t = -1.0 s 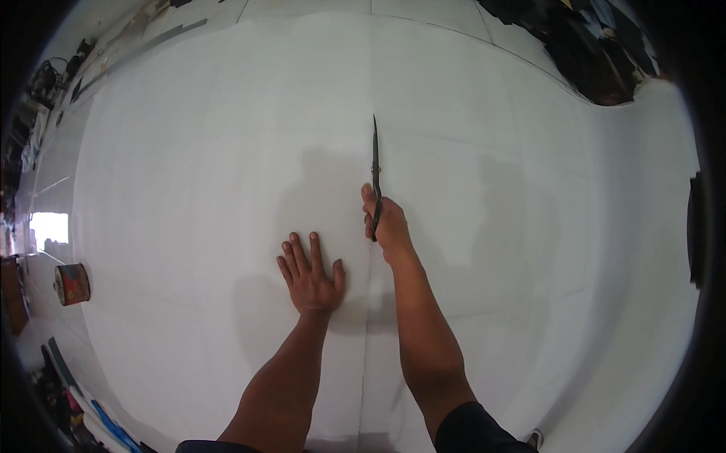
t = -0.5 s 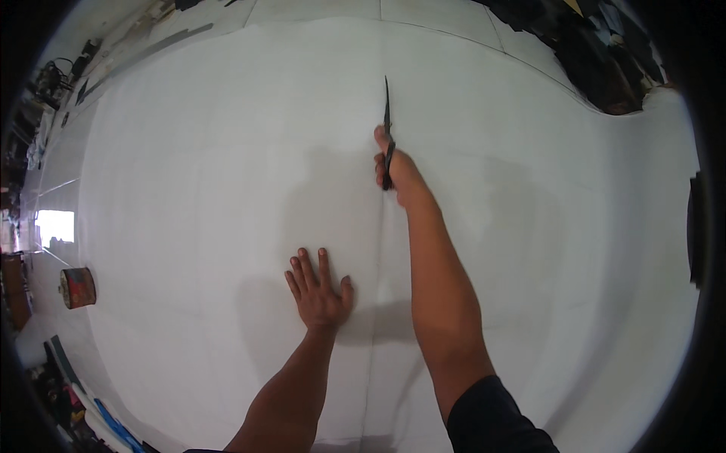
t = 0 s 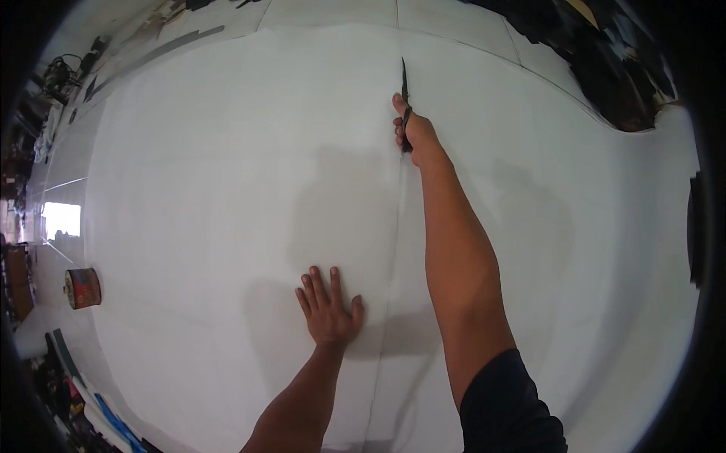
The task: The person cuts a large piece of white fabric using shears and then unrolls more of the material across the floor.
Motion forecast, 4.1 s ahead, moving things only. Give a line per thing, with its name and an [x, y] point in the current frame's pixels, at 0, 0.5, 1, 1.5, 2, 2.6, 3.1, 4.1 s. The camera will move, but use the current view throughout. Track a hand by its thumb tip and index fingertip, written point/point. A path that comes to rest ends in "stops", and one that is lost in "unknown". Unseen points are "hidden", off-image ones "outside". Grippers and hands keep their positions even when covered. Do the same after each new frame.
black metal shears: [405, 106] [406, 82] [405, 63] [428, 55] [453, 411] [455, 411] outside hidden
left hand: [354, 299]/[331, 269] [358, 303]/[333, 275] [359, 307]/[335, 279] [358, 303]/[334, 274] [354, 295]/[331, 268] [305, 434]/[301, 418] outside/[214, 450] outside
right hand: [395, 92]/[396, 120] [394, 69]/[397, 94] [391, 50]/[396, 67] [412, 53]/[408, 74] [428, 419]/[453, 411] [428, 425]/[449, 418] outside outside

